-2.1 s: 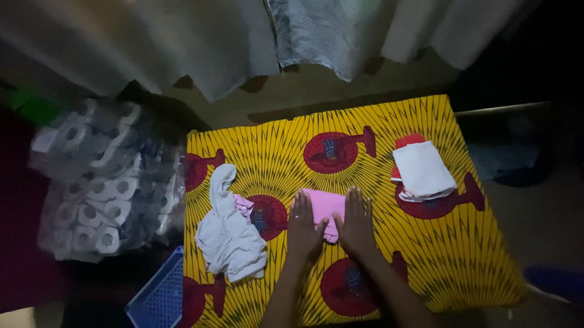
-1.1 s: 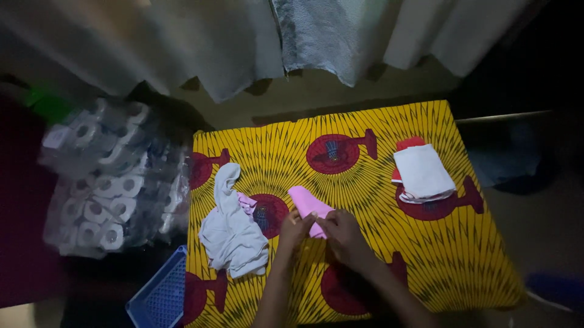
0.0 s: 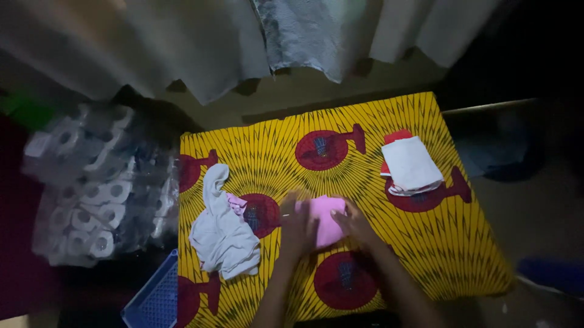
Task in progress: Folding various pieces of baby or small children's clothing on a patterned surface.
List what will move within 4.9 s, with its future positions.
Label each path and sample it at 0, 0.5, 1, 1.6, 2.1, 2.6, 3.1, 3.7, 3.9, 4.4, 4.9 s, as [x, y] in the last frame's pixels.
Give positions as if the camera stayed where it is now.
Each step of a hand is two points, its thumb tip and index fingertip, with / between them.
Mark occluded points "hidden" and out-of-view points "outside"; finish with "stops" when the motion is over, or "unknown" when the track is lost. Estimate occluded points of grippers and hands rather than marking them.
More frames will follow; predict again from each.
folded pink garment: [324, 220] [320, 223] [316, 223] [318, 220] [324, 208] [376, 174] [410, 161] [408, 162] [415, 160] [407, 160] [404, 158]
left hand: [322, 214]/[309, 195] [315, 224]/[307, 202] [299, 229]/[291, 216] [310, 229]/[293, 230] [311, 214]/[298, 207] [359, 176]/[338, 162] [395, 165]/[375, 151] [400, 168]/[382, 147] [398, 168]/[398, 149] [394, 189]/[400, 164] [377, 194]/[378, 177]
right hand: [329, 211]/[333, 195] [328, 223]/[323, 201] [331, 210]/[331, 192] [319, 211]/[320, 197] [332, 204]/[332, 202] [397, 164]/[395, 164] [431, 152]/[432, 152] [424, 161]/[432, 158] [433, 157]/[439, 149] [415, 170]/[412, 163] [410, 172]/[407, 158]

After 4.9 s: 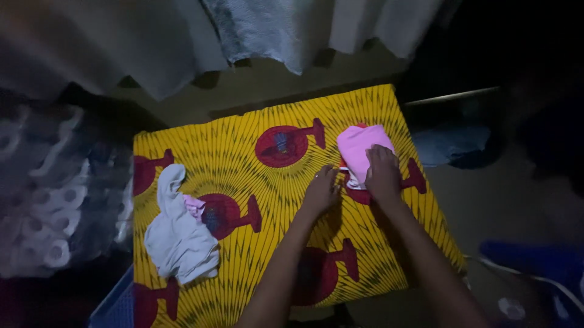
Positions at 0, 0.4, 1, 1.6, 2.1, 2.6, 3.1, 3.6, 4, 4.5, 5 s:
light grey baby garment: [180, 235] [180, 235] [180, 235] [177, 220] [188, 214] [193, 205] [216, 185] [235, 188] [242, 189] [249, 195] [246, 198]
left hand: [338, 187]/[339, 170] [288, 195]/[286, 186] [218, 216]/[220, 209] [181, 240]/[177, 220] [186, 232]/[183, 224] [186, 227]/[189, 207] [210, 180]/[218, 180] [241, 167]/[239, 168] [267, 173]/[262, 160] [252, 183]/[257, 174] [249, 169]/[259, 175]
right hand: [370, 164]/[366, 150] [309, 194]/[306, 182] [256, 216]/[248, 203] [204, 229]/[194, 209] [211, 225]/[208, 201] [206, 204]/[198, 194] [228, 180]/[221, 165] [261, 182]/[261, 169] [276, 182]/[276, 169] [277, 178]/[277, 166] [265, 193]/[263, 179]

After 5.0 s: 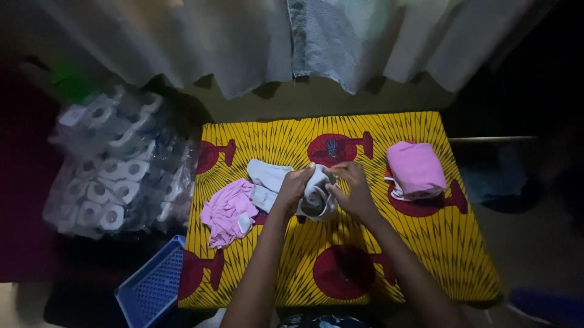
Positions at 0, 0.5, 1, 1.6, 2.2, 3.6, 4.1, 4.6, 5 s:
light grey baby garment: [304, 190] [304, 189] [308, 185] [316, 183] [314, 181] [321, 176] [317, 175] [321, 174] [326, 167]
left hand: [312, 164]/[318, 172] [320, 180]/[307, 155] [306, 169]/[301, 168] [314, 175]/[311, 172] [314, 163]/[313, 160] [319, 163]/[319, 159] [314, 161]/[314, 158] [315, 163]/[308, 157] [326, 170]/[322, 167]
right hand: [326, 184]/[326, 172] [336, 176]/[335, 172] [341, 163]/[338, 154] [344, 162]/[340, 153] [347, 165]/[351, 158] [349, 158]/[355, 149] [327, 173]/[328, 168] [338, 160]/[339, 159] [336, 159]/[335, 156]

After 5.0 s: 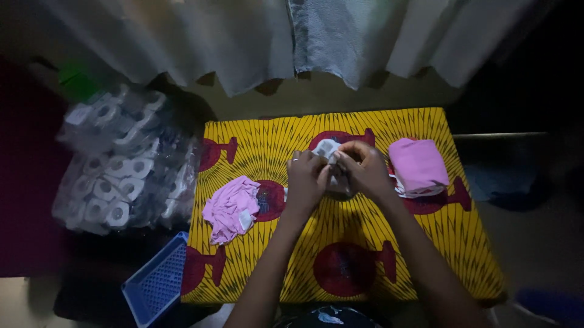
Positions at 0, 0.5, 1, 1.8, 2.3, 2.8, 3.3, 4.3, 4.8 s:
light grey baby garment: [329, 165] [325, 177] [325, 174] [319, 181] [328, 174] [333, 183] [325, 187] [327, 194] [320, 194]
left hand: [329, 168]/[326, 165] [318, 164]/[314, 167] [303, 165]/[300, 163] [310, 163]/[308, 164] [302, 167]/[300, 165] [315, 173]/[312, 172] [316, 176]/[315, 171] [322, 183]/[326, 167] [311, 174]/[315, 173]
right hand: [339, 158]/[339, 154] [334, 169]/[336, 168] [350, 156]/[347, 157] [330, 168]/[333, 163] [336, 161]/[337, 157] [354, 163]/[360, 160] [335, 184]/[331, 176] [345, 177]/[341, 172] [362, 168]/[351, 165]

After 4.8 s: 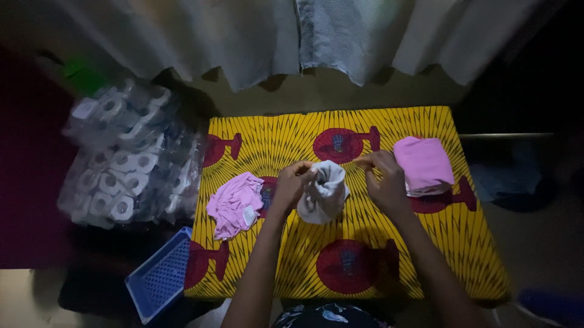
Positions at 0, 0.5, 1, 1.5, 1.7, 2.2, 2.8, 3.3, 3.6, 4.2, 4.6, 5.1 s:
left hand: [314, 171]/[318, 169] [313, 165]/[313, 162] [327, 173]/[323, 170] [326, 170]/[326, 172] [315, 166]/[318, 163] [333, 170]/[327, 167] [325, 170]/[324, 167] [331, 167]/[327, 161] [329, 168]/[326, 165] [305, 160]/[308, 158] [327, 161]/[319, 155] [320, 154]/[320, 154]
right hand: [366, 166]/[355, 163] [345, 174]/[349, 172] [348, 175]/[348, 168] [338, 173]/[340, 172] [347, 165]/[347, 164] [344, 164]/[343, 161] [340, 170]/[341, 171] [350, 167]/[347, 166] [350, 164]/[348, 160] [349, 164]/[351, 162] [348, 165]/[350, 162] [332, 167]/[336, 164]

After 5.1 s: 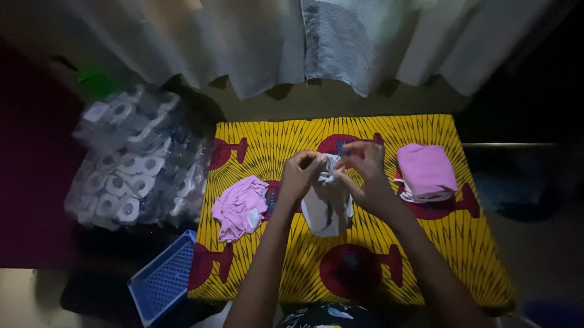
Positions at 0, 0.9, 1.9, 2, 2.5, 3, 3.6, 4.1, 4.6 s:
left hand: [325, 159]/[324, 159] [325, 161]/[321, 161] [331, 167]/[330, 164] [332, 166]/[332, 162] [323, 163]/[326, 158] [314, 158]/[315, 154] [321, 160]/[321, 160] [316, 155]/[320, 153] [310, 155]/[312, 154]
right hand: [336, 172]/[340, 168] [346, 172]/[346, 169] [359, 162]/[357, 156] [357, 167]/[356, 160] [349, 164]/[351, 160] [360, 158]/[361, 158] [353, 166]/[356, 165] [333, 163]/[335, 163] [341, 168]/[341, 167]

